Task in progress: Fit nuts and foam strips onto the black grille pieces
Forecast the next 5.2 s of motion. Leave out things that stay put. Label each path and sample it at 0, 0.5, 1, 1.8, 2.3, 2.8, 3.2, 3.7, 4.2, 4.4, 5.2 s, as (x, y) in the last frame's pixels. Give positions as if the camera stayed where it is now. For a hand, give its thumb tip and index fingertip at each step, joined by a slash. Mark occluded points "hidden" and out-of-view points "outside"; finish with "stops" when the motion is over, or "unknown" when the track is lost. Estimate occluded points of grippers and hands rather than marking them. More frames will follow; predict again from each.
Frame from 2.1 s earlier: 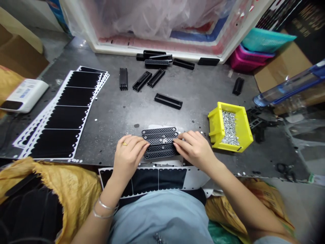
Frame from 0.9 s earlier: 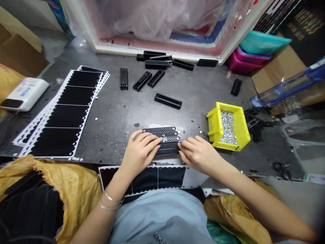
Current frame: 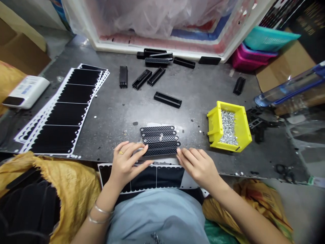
white backing sheet with foam strips: (153, 178) (153, 178) (153, 178) (153, 178) (153, 178) (160, 180) (164, 183) (154, 177) (154, 177) (154, 177) (155, 179)
small bunch of silver nuts: (161, 137) (161, 137) (161, 137) (160, 135) (185, 135) hidden hidden hidden hidden hidden hidden
black foam strip: hidden hidden hidden hidden hidden hidden (196, 194) (149, 154) (157, 153) stops
left hand: (149, 157)/(148, 149) (148, 156)/(145, 142) (146, 154)/(144, 138) (151, 157)/(147, 138) (216, 174)/(206, 141) (174, 173)/(177, 163) (174, 166)/(175, 166) (139, 152)/(142, 153) (144, 152)/(142, 156) (143, 152)/(141, 156) (164, 172)/(170, 170)
right hand: (179, 157)/(176, 152) (157, 142)/(158, 143) (146, 165)/(146, 160) (158, 151)/(152, 149) (198, 131)/(187, 126) (195, 168)/(193, 174) (205, 182)/(205, 181) (149, 158)/(147, 156) (167, 153)/(164, 149) (175, 149)/(170, 149) (177, 174)/(170, 168)

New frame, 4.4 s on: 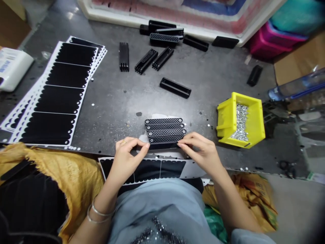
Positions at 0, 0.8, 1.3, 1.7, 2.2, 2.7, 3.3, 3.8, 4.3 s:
white backing sheet with foam strips: (158, 169) (160, 173) (161, 170) (161, 170) (161, 170) (161, 170) (165, 171) (162, 170) (162, 170)
black foam strip: hidden (181, 166) (191, 155) (154, 141) (163, 141) (167, 140) (164, 141) stops
black foam strip: hidden hidden hidden hidden hidden hidden (209, 173) (153, 134) (163, 134)
left hand: (147, 145)/(145, 149) (169, 166)/(176, 164) (164, 165)/(168, 162) (146, 140)/(148, 142) (149, 139)/(148, 144) (147, 142)/(147, 143) (166, 163)/(173, 160) (143, 133)/(146, 135) (147, 133)/(146, 138)
right hand: (183, 144)/(178, 144) (183, 168)/(176, 162) (186, 154)/(180, 143) (159, 145)/(153, 144) (176, 143)/(171, 137) (189, 144)/(184, 140) (216, 169)/(213, 164) (157, 138)/(153, 138) (175, 134)/(171, 130)

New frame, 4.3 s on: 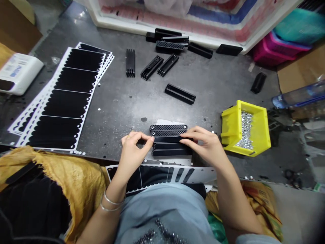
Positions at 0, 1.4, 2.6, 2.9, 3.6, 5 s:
white backing sheet with foam strips: (162, 175) (162, 175) (171, 178) (174, 179) (173, 176) (173, 176)
black foam strip: hidden (157, 134) (170, 133) stops
black foam strip: hidden hidden hidden (170, 196) (152, 127) (166, 126)
left hand: (151, 139)/(150, 143) (145, 135)/(146, 135) (150, 150)/(152, 150) (152, 157)/(154, 157) (146, 125)/(151, 126) (148, 125)/(148, 127)
right hand: (180, 141)/(176, 137) (163, 139)/(157, 134) (173, 166)/(167, 162) (178, 198)/(177, 199) (154, 131)/(152, 132) (185, 125)/(181, 124)

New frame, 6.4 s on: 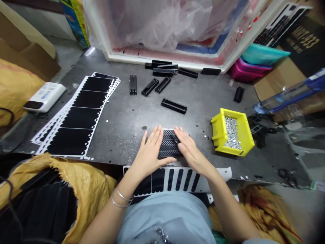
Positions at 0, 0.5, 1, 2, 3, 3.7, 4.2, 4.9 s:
black foam strip: (196, 182) (193, 185) (194, 157) (167, 154) (171, 152) stops
black foam strip: hidden hidden hidden (182, 179) (194, 194) (156, 148) (158, 144) (156, 148)
left hand: (175, 161)/(164, 129) (194, 168)/(193, 175) (172, 160)/(173, 158) (152, 152)/(151, 158) (174, 175)/(182, 172) (152, 147)/(152, 150) (157, 150)/(158, 148) (150, 148)/(153, 150)
right hand: (179, 146)/(173, 132) (200, 175)/(194, 168) (192, 159)/(189, 151) (184, 153)/(181, 153) (202, 188)/(199, 188) (159, 151)/(156, 150) (162, 150)/(158, 147) (158, 152)/(155, 151)

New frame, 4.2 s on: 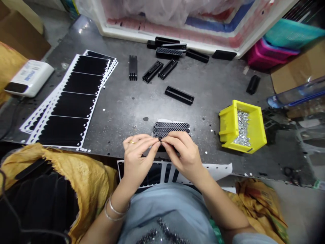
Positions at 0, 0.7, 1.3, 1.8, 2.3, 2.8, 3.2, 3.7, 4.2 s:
white backing sheet with foam strips: (170, 174) (170, 174) (170, 174) (174, 175) (186, 169) (179, 164) stops
black foam strip: (161, 139) (159, 142) (169, 142) stops
black foam strip: hidden hidden (177, 173) (180, 176) (213, 171) (205, 135) (158, 136) (158, 136) (168, 136)
left hand: (159, 144)/(160, 142) (151, 141)/(154, 143) (154, 140)/(152, 146) (175, 159)/(181, 141) (167, 165)/(175, 159) (144, 143)/(146, 140) (151, 136)/(154, 136) (154, 134)/(153, 137) (154, 133)/(152, 138)
right hand: (165, 145)/(160, 142) (160, 146)/(156, 144) (187, 143)/(182, 142) (182, 171)/(176, 164) (227, 152)/(223, 151) (196, 135)/(197, 122) (160, 139)/(159, 139) (159, 140)/(157, 140) (183, 136)/(179, 137)

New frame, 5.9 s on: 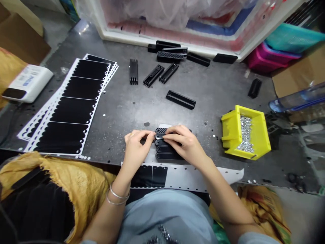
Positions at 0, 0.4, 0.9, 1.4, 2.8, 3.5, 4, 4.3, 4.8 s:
set of black grille pieces: (168, 144) (168, 144) (168, 144) (168, 144) (168, 144) (168, 144) (168, 144) (167, 144) (107, 180)
black foam strip: (160, 136) (162, 136) (170, 137) (174, 139) (174, 139) (174, 139) (174, 139) hidden hidden
black foam strip: hidden hidden hidden (166, 184) (160, 135) (169, 133) (172, 132) hidden hidden
left hand: (153, 134)/(156, 137) (156, 134)/(155, 137) (156, 133)/(155, 137) (160, 169)/(160, 173) (188, 167)/(197, 166) (156, 134)/(154, 139) (153, 132)/(154, 134) (136, 133)/(139, 122) (99, 232)/(115, 220)
right hand: (167, 139)/(161, 140) (172, 141)/(167, 139) (185, 137)/(183, 138) (172, 184)/(166, 181) (168, 137)/(162, 138) (180, 132)/(176, 130) (194, 125)/(190, 112) (162, 157)/(161, 130) (125, 185)/(94, 161)

